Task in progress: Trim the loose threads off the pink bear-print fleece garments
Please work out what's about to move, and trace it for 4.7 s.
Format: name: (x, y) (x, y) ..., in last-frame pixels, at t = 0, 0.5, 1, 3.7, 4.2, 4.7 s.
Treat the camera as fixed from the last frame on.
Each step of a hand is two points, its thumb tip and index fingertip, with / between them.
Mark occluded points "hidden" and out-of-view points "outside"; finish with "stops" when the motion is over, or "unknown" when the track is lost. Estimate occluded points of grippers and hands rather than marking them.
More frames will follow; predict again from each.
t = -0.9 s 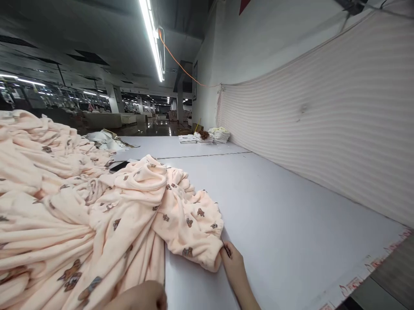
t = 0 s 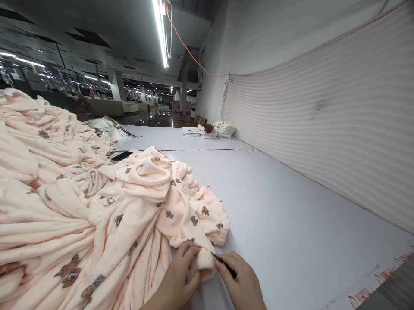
black thread snips: (224, 263) (224, 263) (216, 264) (204, 262) (217, 232) (220, 245)
left hand: (199, 268)/(205, 256) (200, 272)/(208, 259) (193, 249)/(203, 259) (190, 243)/(202, 247) (191, 266)/(193, 269) unknown
right hand: (217, 262)/(211, 256) (217, 261)/(217, 263) (210, 262)/(209, 263) (204, 264)/(200, 254) (219, 241)/(213, 225) (213, 241)/(208, 239)

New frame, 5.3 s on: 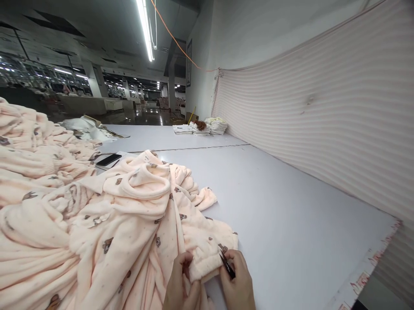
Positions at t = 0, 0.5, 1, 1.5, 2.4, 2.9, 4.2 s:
black thread snips: (227, 265) (216, 272) (224, 261) (217, 270) (233, 252) (236, 259) (240, 274)
left hand: (195, 272)/(191, 256) (190, 274)/(192, 255) (204, 267)/(207, 269) (197, 255)/(207, 262) (205, 303)/(209, 287) (213, 303)/(213, 264) (209, 280)/(212, 257)
right hand: (225, 262)/(222, 257) (214, 278)/(208, 264) (219, 264)/(218, 260) (214, 270)/(207, 267) (236, 255)/(225, 245) (227, 259)/(218, 256) (233, 271)/(230, 271)

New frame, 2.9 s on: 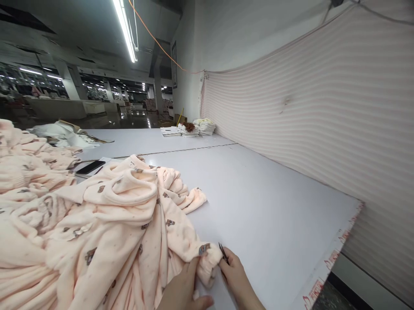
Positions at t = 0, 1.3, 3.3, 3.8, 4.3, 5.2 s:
black thread snips: (224, 253) (228, 266) (213, 273) (209, 270) (202, 277) (214, 273)
left hand: (204, 297)/(203, 261) (198, 275)/(201, 254) unknown
right hand: (216, 254)/(207, 252) (221, 264)/(219, 264) (212, 276)/(205, 272) (208, 273)/(201, 270) (207, 282)/(199, 280) (212, 276)/(204, 268)

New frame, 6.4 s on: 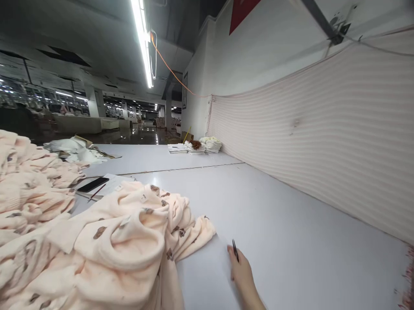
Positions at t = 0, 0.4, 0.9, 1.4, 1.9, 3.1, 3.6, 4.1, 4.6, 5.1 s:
black thread snips: (235, 251) (245, 289) outside outside outside hidden hidden outside outside outside

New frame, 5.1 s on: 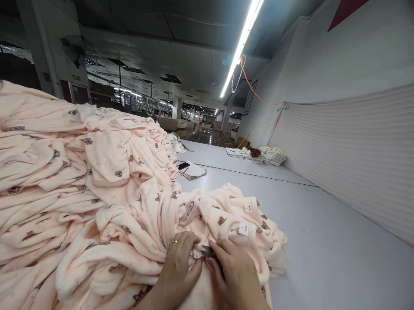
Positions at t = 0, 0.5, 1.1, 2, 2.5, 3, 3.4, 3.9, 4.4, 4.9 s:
black thread snips: (207, 251) (236, 247) (258, 258) (287, 270) (259, 244) (275, 247) (290, 250) (297, 264) (251, 268) (236, 249)
pink bear-print fleece garment: (210, 250) (213, 246) (220, 244) (223, 243) (211, 246) (216, 235) (220, 230) (219, 250) (210, 250) (212, 247)
left hand: (196, 256)/(202, 246) (193, 256)/(201, 238) (226, 254)/(234, 232) (236, 262)/(234, 275) unknown
right hand: (216, 257)/(207, 248) (228, 242)/(229, 232) (254, 248)/(246, 251) (276, 256)/(271, 258) (254, 236)/(248, 227) unknown

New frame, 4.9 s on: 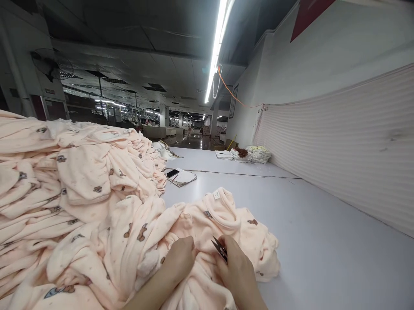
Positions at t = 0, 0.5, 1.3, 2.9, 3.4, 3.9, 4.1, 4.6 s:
black thread snips: (220, 249) (200, 250) (234, 253) (258, 259) (247, 262) outside (262, 250) (204, 279)
pink bear-print fleece garment: (202, 251) (197, 251) (207, 251) (208, 262) (203, 281) (209, 273) (207, 270) (195, 295)
left hand: (195, 248)/(194, 253) (188, 255)/(189, 265) (203, 220)/(205, 210) (208, 306)/(205, 296) unknown
right hand: (219, 253)/(217, 248) (208, 253)/(201, 248) (224, 245)/(220, 243) (242, 249)/(236, 244) (242, 260)/(238, 256) (261, 285)/(252, 291) (255, 244)/(255, 239) (207, 288)/(199, 276)

